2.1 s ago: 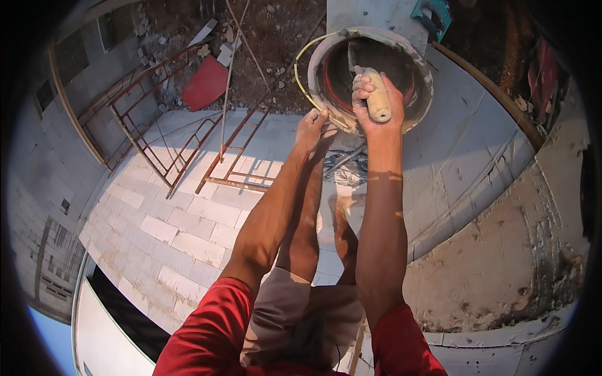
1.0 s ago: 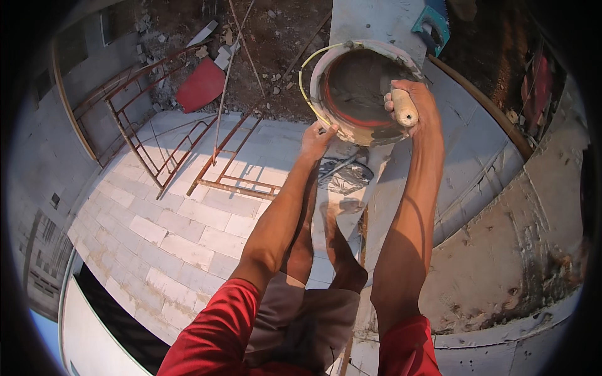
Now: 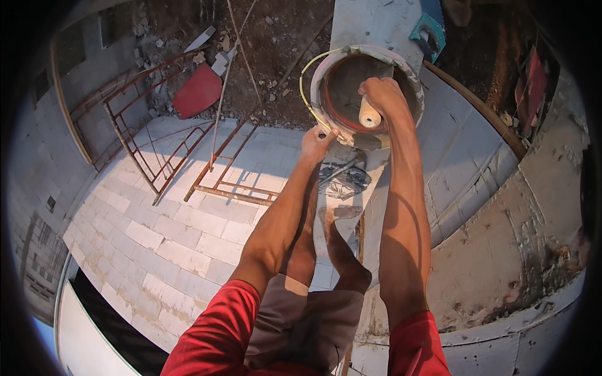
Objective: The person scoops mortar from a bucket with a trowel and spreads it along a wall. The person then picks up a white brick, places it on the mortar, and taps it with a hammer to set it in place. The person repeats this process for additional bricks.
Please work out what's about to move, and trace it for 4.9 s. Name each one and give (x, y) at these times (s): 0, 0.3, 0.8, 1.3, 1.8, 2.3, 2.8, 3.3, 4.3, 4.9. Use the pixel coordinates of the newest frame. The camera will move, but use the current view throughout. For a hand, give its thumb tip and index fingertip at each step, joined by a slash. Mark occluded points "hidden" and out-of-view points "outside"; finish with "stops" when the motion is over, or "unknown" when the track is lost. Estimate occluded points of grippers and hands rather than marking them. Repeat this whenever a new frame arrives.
mortar bucket with yellow handle: (367, 96) (366, 93) (366, 94) (368, 94) (364, 92) (372, 97) (369, 102) (368, 95) (379, 125) outside
trowel with wooden handle: (378, 94) (350, 81) (334, 94) (339, 83) (399, 109) (359, 143) (379, 170) (381, 156) (373, 182) (387, 360)
left hand: (339, 131)/(331, 130) (341, 133)/(331, 132) (339, 134)/(332, 128) (338, 133)/(330, 131) (341, 132)/(332, 135) (339, 125)/(339, 128) (327, 120)/(334, 126) (326, 115)/(333, 121) (333, 149)/(334, 133) unknown
right hand: (365, 88)/(369, 95) (343, 73)/(342, 84) (296, 113)/(306, 116) (299, 100)/(308, 100) (396, 147)/(399, 144) (359, 158)/(355, 157) (376, 195)/(385, 186) (384, 177)/(373, 174) (382, 207)/(381, 198) (380, 371)/(391, 356)

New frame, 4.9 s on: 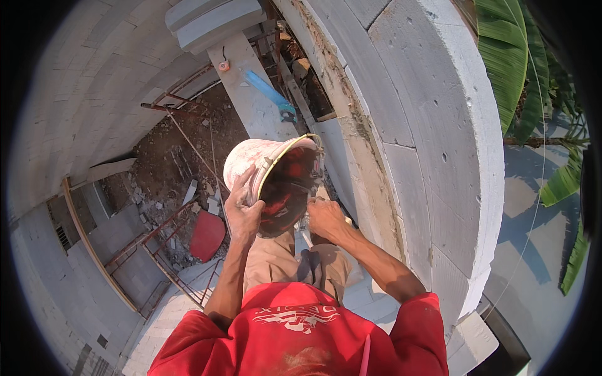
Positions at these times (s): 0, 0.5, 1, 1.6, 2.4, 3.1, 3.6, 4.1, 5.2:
mortar bucket with yellow handle: (275, 182) (327, 224) (344, 220) (292, 182) (273, 159) (286, 183) (295, 186) (306, 183) (293, 161)
trowel with wooden handle: (303, 202) (320, 251) (452, 295) (455, 295) (418, 260) (441, 293) (416, 319) (441, 322) (427, 348)
left hand: (259, 205)/(259, 176) (275, 237)/(278, 199) (296, 225)/(301, 192) (241, 182)/(242, 155) (218, 158)/(219, 133) (234, 183)/(231, 164) (247, 183)/(247, 163) (258, 182)/(262, 155) (246, 165)/(248, 137)
right hand: (314, 216)/(314, 207) (332, 284)/(329, 264) (429, 325)/(435, 317) (427, 307)/(439, 307) (400, 276)/(411, 275) (419, 310)/(429, 309) (402, 330)/(397, 319) (442, 335)/(428, 327) (427, 365)/(417, 355)

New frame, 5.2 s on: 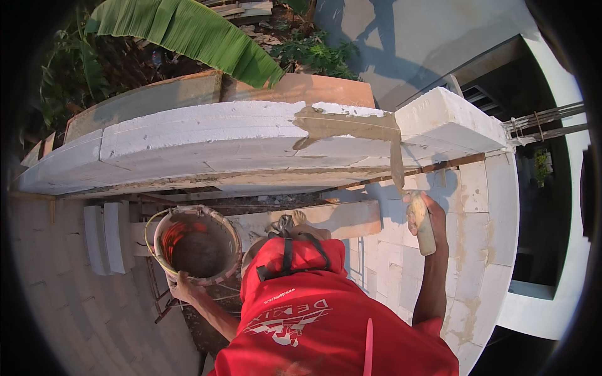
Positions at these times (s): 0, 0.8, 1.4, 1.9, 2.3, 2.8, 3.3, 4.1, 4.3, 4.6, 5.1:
mortar bucket with yellow handle: (197, 244) (198, 252) (192, 252) (202, 239) (225, 236) (232, 226) (224, 229) (226, 229) (224, 231) stops
trowel with wooden handle: (403, 186) (362, 137) (252, 224) (227, 243) (248, 247) (302, 212) (406, 183) (453, 163) (453, 157) (449, 156) (424, 168)
left hand: (185, 273)/(172, 264) (187, 279)/(173, 270) (183, 277)/(165, 263) (190, 267)/(176, 252) (208, 261)/(188, 241) (209, 257)/(189, 236) (203, 257)/(189, 242) (205, 256)/(192, 241) (203, 259)/(189, 245) (202, 256)/(187, 244) (200, 254)/(184, 243)
right hand: (425, 190)/(407, 199) (374, 129)/(367, 148) (284, 234)/(286, 220) (253, 245)/(251, 234) (277, 243)/(274, 235) (333, 223)/(335, 210) (423, 211)/(429, 205) (465, 173)/(460, 183) (466, 169)/(459, 179) (463, 169)/(454, 177) (437, 184)/(431, 190)

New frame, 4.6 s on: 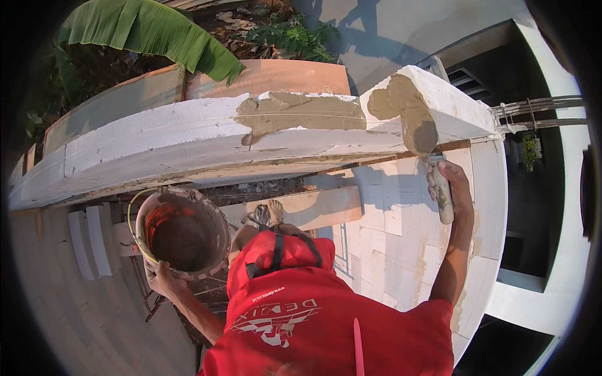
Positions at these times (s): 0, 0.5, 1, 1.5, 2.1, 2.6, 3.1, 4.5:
mortar bucket with yellow handle: (182, 232) (181, 232) (182, 226) (184, 231) (188, 232) (185, 233) (171, 241) (122, 249)
trowel with wooden handle: (425, 147) (396, 160) (383, 153) (314, 191) (219, 238) (227, 212) (220, 112) (254, 199)
left hand: (165, 261)/(151, 250) (163, 260)/(148, 249) (163, 257)/(149, 244) (170, 261)/(150, 245) (174, 254)/(152, 234) (172, 264)/(151, 244) (161, 274)/(142, 257) (110, 276)/(105, 269)
right hand: (441, 162)/(431, 171) (411, 178)/(405, 184) (397, 170)/(391, 177) (340, 214)/(344, 202) (243, 237)/(240, 229) (267, 224)/(268, 215) (253, 142)/(246, 120) (251, 232)/(254, 222)

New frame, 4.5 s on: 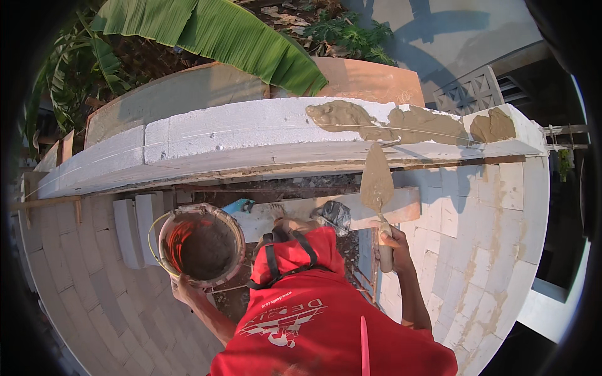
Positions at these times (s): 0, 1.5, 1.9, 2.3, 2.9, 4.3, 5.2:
mortar bucket with yellow handle: (201, 245) (194, 234) (198, 235) (199, 240) (197, 244) (181, 231) (184, 232)
trowel with wooden handle: (379, 199) (394, 155) (414, 166) (355, 165) (279, 156) (235, 224) (331, 153)
left hand: (185, 274)/(178, 266) (186, 251)/(184, 251) (188, 255)/(186, 254) (189, 257)/(188, 257) (189, 261)/(188, 260) (172, 264)/(168, 254) (173, 261)/(168, 253)
right hand: (379, 230)/(374, 221) (389, 193)/(404, 181) (419, 176)/(414, 180) (353, 180)/(354, 186) (244, 200)/(268, 184) (238, 241)/(236, 232) (317, 186)/(327, 188)

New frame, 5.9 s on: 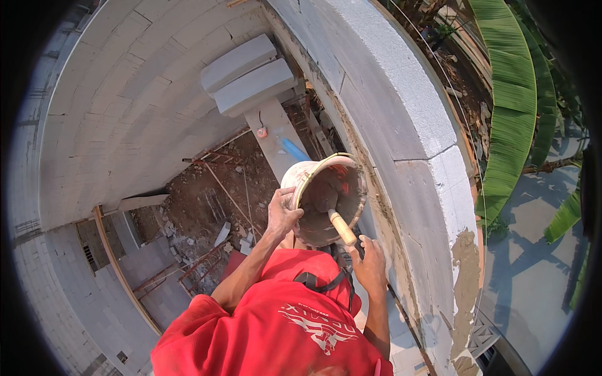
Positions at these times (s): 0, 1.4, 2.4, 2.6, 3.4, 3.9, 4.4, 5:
mortar bucket with yellow handle: (325, 198) (350, 242) (346, 236) hidden hidden hidden (336, 223) (336, 223)
left hand: (301, 212)/(300, 198) (301, 185)/(298, 183) (292, 153)/(293, 145) (295, 124)/(300, 114) (266, 81)/(279, 77) (269, 67)/(285, 66) (320, 92)/(324, 95) (311, 112)/(311, 111)
right hand: (354, 246)/(362, 234) (343, 269)/(348, 264) (346, 252)/(350, 249) (348, 251)/(350, 248) (345, 262)/(348, 260) (335, 263)/(338, 260) (335, 256)/(336, 255) (343, 236)/(344, 235)

